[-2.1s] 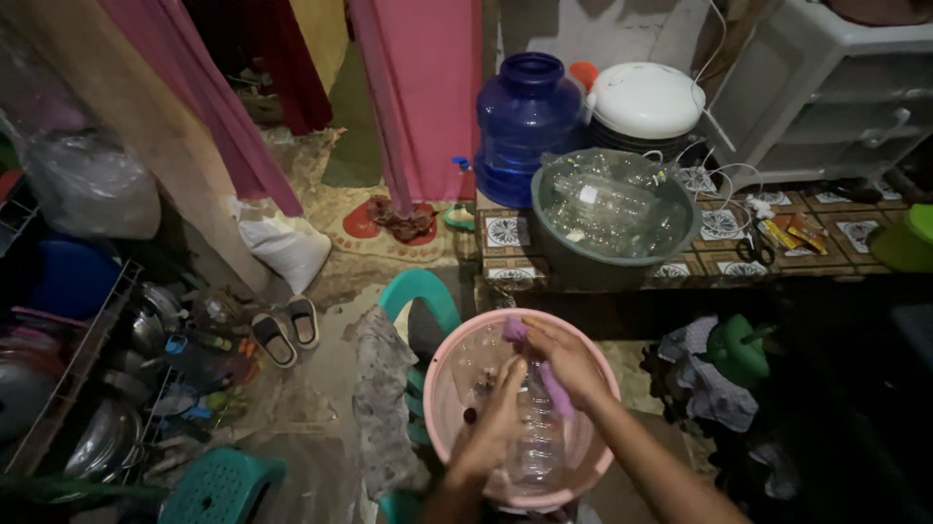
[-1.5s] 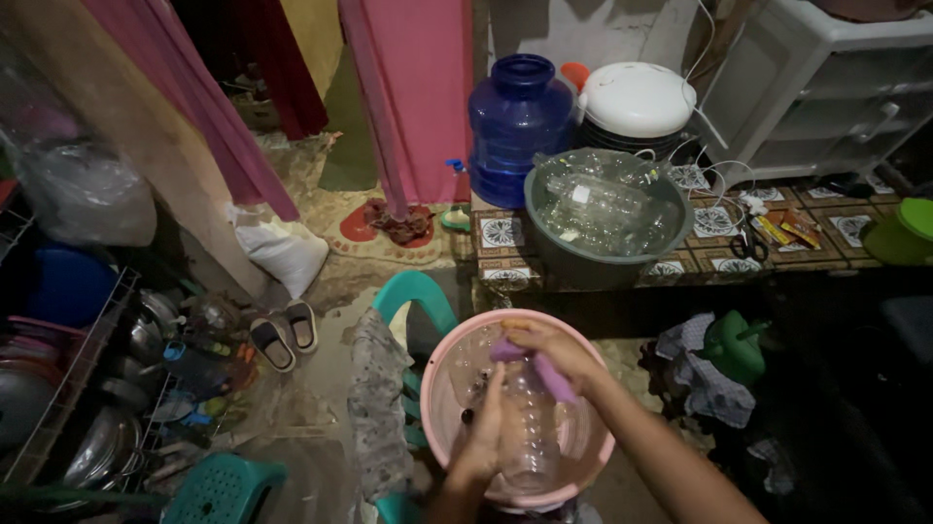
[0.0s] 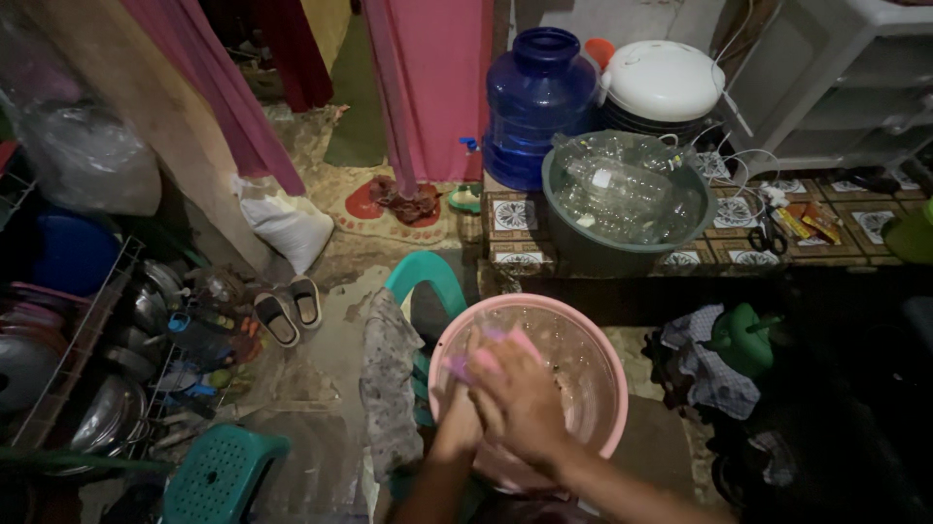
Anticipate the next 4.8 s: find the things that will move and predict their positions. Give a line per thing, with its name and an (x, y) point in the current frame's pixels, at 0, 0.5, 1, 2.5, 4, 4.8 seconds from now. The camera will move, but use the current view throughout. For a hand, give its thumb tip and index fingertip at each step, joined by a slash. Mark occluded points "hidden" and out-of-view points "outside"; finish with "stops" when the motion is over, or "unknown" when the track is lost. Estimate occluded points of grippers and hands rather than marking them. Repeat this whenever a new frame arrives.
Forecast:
purple cloth: (493, 349) (502, 346) (533, 358) (735, 131) (597, 396) (546, 433)
clear plastic bottle: (488, 396) (502, 355) (530, 356) (743, 145) (714, 181) (714, 181)
left hand: (474, 351)/(489, 333) (474, 339)/(508, 334) (502, 319)/(534, 317) (711, 253)/(685, 218) (546, 434)/(533, 424) (510, 474)/(503, 459)
right hand: (477, 388)/(468, 358) (530, 344)/(521, 315) (522, 412)/(535, 342) (713, 158)/(744, 116) (567, 389)/(568, 338) (553, 426)/(540, 406)

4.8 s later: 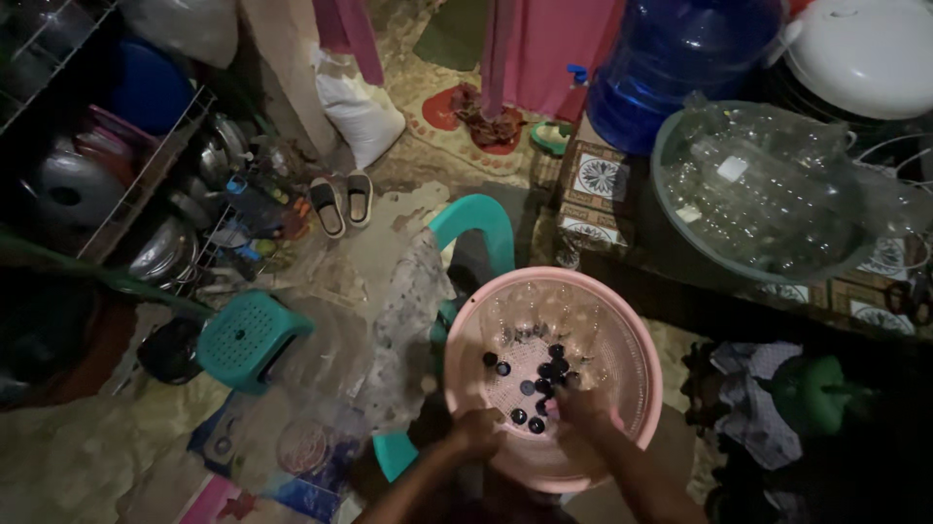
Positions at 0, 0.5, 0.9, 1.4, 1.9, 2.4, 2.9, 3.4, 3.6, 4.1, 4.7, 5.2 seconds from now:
purple cloth: (554, 409) (549, 417) (567, 403) (582, 408) (555, 395) (575, 362) (616, 357) (627, 358) (640, 375) (611, 391) (610, 386) (634, 365)
clear plastic bottle: (528, 448) (524, 448) (531, 423) (550, 423) (550, 425) (554, 402) (581, 421) (579, 420) (588, 441) (583, 410) (580, 392) (595, 436)
left hand: (505, 436)/(503, 419) (491, 434)/(489, 428) (503, 424)/(515, 383) (539, 384)/(554, 396) (535, 387)/(530, 373) (540, 389)/(525, 354) (560, 402)/(558, 364) (590, 468)/(581, 384) (571, 442)/(602, 408) (586, 363)/(575, 346) (570, 350)/(560, 336) (597, 370)/(621, 389)
right hand: (564, 406)/(558, 381) (563, 424)/(560, 392) (542, 386)/(544, 395) (594, 391)/(590, 364) (557, 378)/(551, 367) (588, 346)/(572, 338) (613, 337)/(607, 305) (627, 328)/(614, 314) (647, 342)/(620, 326) (661, 355)/(627, 334) (632, 360)/(635, 324) (636, 327)/(626, 300)

